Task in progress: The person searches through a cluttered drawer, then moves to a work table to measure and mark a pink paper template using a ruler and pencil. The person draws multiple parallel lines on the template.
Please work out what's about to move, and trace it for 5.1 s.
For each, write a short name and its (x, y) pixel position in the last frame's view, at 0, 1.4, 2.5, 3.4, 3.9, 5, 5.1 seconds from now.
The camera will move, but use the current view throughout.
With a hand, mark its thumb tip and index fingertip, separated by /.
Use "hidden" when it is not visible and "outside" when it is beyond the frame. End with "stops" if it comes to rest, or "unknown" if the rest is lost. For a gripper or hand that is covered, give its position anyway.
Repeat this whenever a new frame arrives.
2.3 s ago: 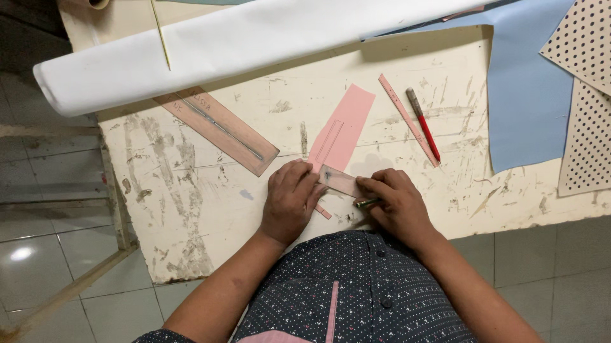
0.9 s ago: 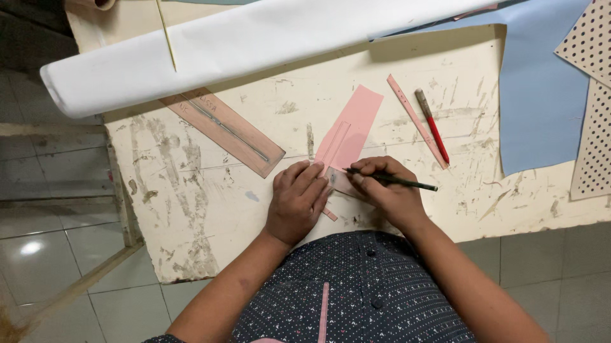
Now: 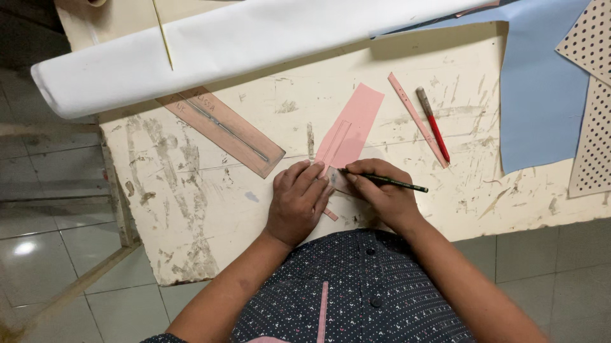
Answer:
pink paper template with rounded end: (349, 128) (351, 145) (358, 147) stops
short brownish ruler: (346, 185) (441, 147) (341, 162) stops
dark green pencil: (384, 179) (457, 180) (381, 186) (382, 183) stops
short pink paper strip: (330, 213) (330, 213) (334, 195) (333, 194) (333, 194) hidden hidden
left hand: (331, 189)/(326, 178) (314, 186)/(322, 156) (343, 172)/(330, 138) (339, 172)/(330, 138) (340, 172)/(331, 139) (344, 178)/(331, 138) (344, 178)/(331, 139)
right hand: (355, 180)/(350, 170) (435, 190)/(436, 181) (368, 198)/(363, 185) (367, 195)/(371, 170) stops

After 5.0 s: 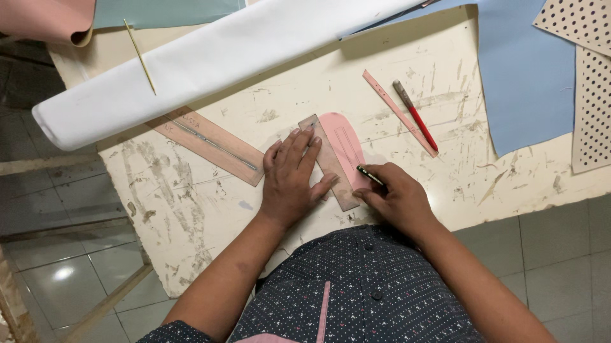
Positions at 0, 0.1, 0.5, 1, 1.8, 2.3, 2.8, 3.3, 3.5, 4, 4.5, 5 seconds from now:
pink paper template with rounded end: (345, 150) (345, 149) (347, 154) (344, 156) (346, 155) (344, 155) (343, 154) (341, 156) (341, 156) (341, 158) (357, 163) (355, 173)
short brownish ruler: (329, 163) (330, 163) (331, 162) (331, 162) (332, 162) (331, 166) (331, 169) (328, 177) (331, 178) (333, 186) (328, 173) (316, 167)
dark green pencil: (372, 177) (372, 176) (393, 143) (370, 154) (385, 181) (387, 188) (376, 188) (363, 196) (359, 193) (355, 188) (371, 190) (407, 186)
right hand: (358, 195)/(362, 169) (360, 194)/(364, 171) (384, 142)/(371, 141) (358, 154)/(351, 144) (372, 180)/(364, 173) (373, 187)/(367, 181) (370, 195)/(374, 169) (349, 217)/(360, 177) (348, 215)/(361, 173) (340, 222)/(357, 167) (362, 193)/(373, 165) (394, 193)/(398, 179)

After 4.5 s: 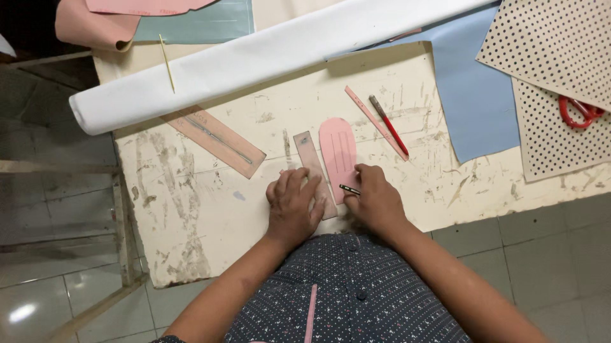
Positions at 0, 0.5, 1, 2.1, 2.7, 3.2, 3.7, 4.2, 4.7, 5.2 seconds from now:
pink paper template with rounded end: (339, 158) (338, 167) (338, 167) (326, 153) (333, 159) (341, 153) stops
short brownish ruler: (315, 172) (305, 167) (311, 169) (360, 144) (350, 114) (334, 158) (326, 161) stops
dark green pencil: (353, 191) (385, 190) (380, 184) (407, 169) (388, 163) (377, 181) (361, 185) stops
short pink paper strip: hidden (279, 168) (279, 168) (279, 168) (295, 185) hidden hidden hidden hidden hidden
left hand: (323, 202)/(317, 177) (323, 210)/(301, 184) (312, 201)/(301, 193) (316, 194)/(312, 180) (336, 196)/(332, 184) (331, 179)/(316, 146) (332, 182)/(322, 153) (335, 191)/(326, 155) (334, 189)/(321, 152) unknown
right hand: (345, 193)/(355, 169) (374, 195)/(377, 184) (366, 193)/(364, 184) (385, 172)/(384, 165) (369, 155)/(368, 154) (359, 189)/(359, 184) (348, 194)/(349, 173) (356, 198)/(343, 171) stops

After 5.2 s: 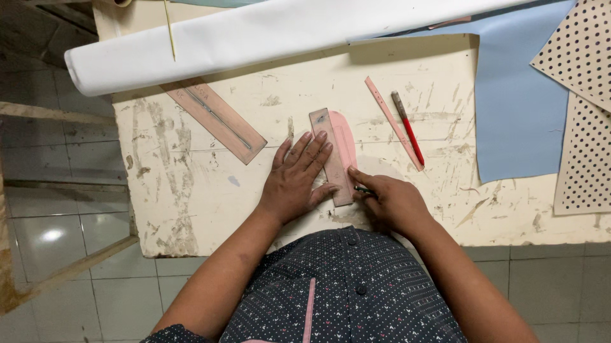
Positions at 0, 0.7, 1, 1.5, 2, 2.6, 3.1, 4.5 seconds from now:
short brownish ruler: (332, 157) (332, 158) (332, 157) (333, 158) (333, 158) (332, 158) (333, 157) (334, 170)
dark green pencil: (365, 190) (366, 190) (366, 189) (366, 190) (366, 190) (374, 177) (374, 165) (387, 156)
red craft knife with grey end: (409, 130) (409, 130) (409, 130) (409, 130) (409, 130) (409, 130) (409, 130) (367, 170)
right hand: (357, 197)/(350, 170) (356, 195)/(350, 171) (356, 194)/(350, 171) (356, 195)/(350, 171) (357, 195)/(350, 171) (366, 187)/(366, 161) (380, 169)/(393, 152) (365, 186)/(368, 176)

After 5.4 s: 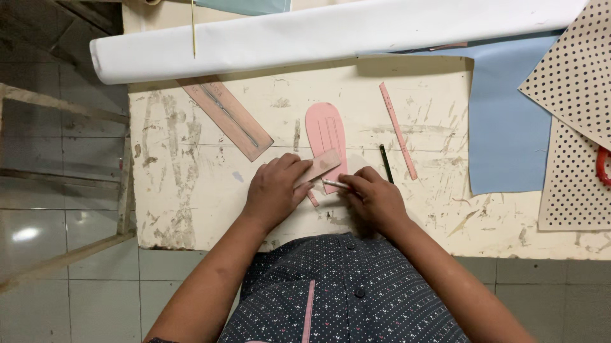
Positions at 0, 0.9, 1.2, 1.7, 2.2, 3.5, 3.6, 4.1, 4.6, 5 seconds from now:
red craft knife with grey end: (346, 187) (355, 193) (355, 192) (355, 193) (355, 192) (356, 192) (355, 192) (387, 162) (388, 175) (380, 171)
right hand: (343, 192)/(342, 179) (353, 197)/(349, 183) (352, 197)/(349, 183) (354, 197)/(349, 184) (353, 196)/(349, 183) (352, 195)/(349, 183) (351, 195)/(349, 182) (379, 160)/(365, 165) (357, 172)/(356, 167) (348, 170)/(347, 163)

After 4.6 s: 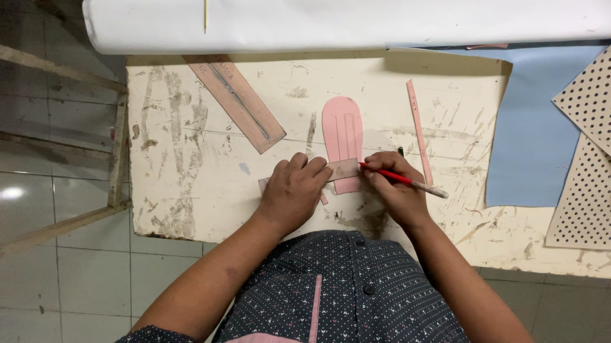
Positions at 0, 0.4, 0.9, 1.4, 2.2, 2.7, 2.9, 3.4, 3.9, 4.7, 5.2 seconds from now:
red craft knife with grey end: (403, 179) (394, 173) (394, 172) (394, 172) (394, 171) (393, 173) (393, 173) (393, 172) (394, 169) (386, 174) (384, 174)
right hand: (370, 173)/(370, 167) (361, 169)/(360, 161) (360, 168)/(360, 161) (360, 167)/(360, 160) (359, 167)/(359, 162) (360, 168)/(359, 162) (360, 167)/(358, 161) (360, 167)/(358, 161) (360, 166)/(359, 162) (354, 170)/(353, 163) (353, 171)/(352, 164)

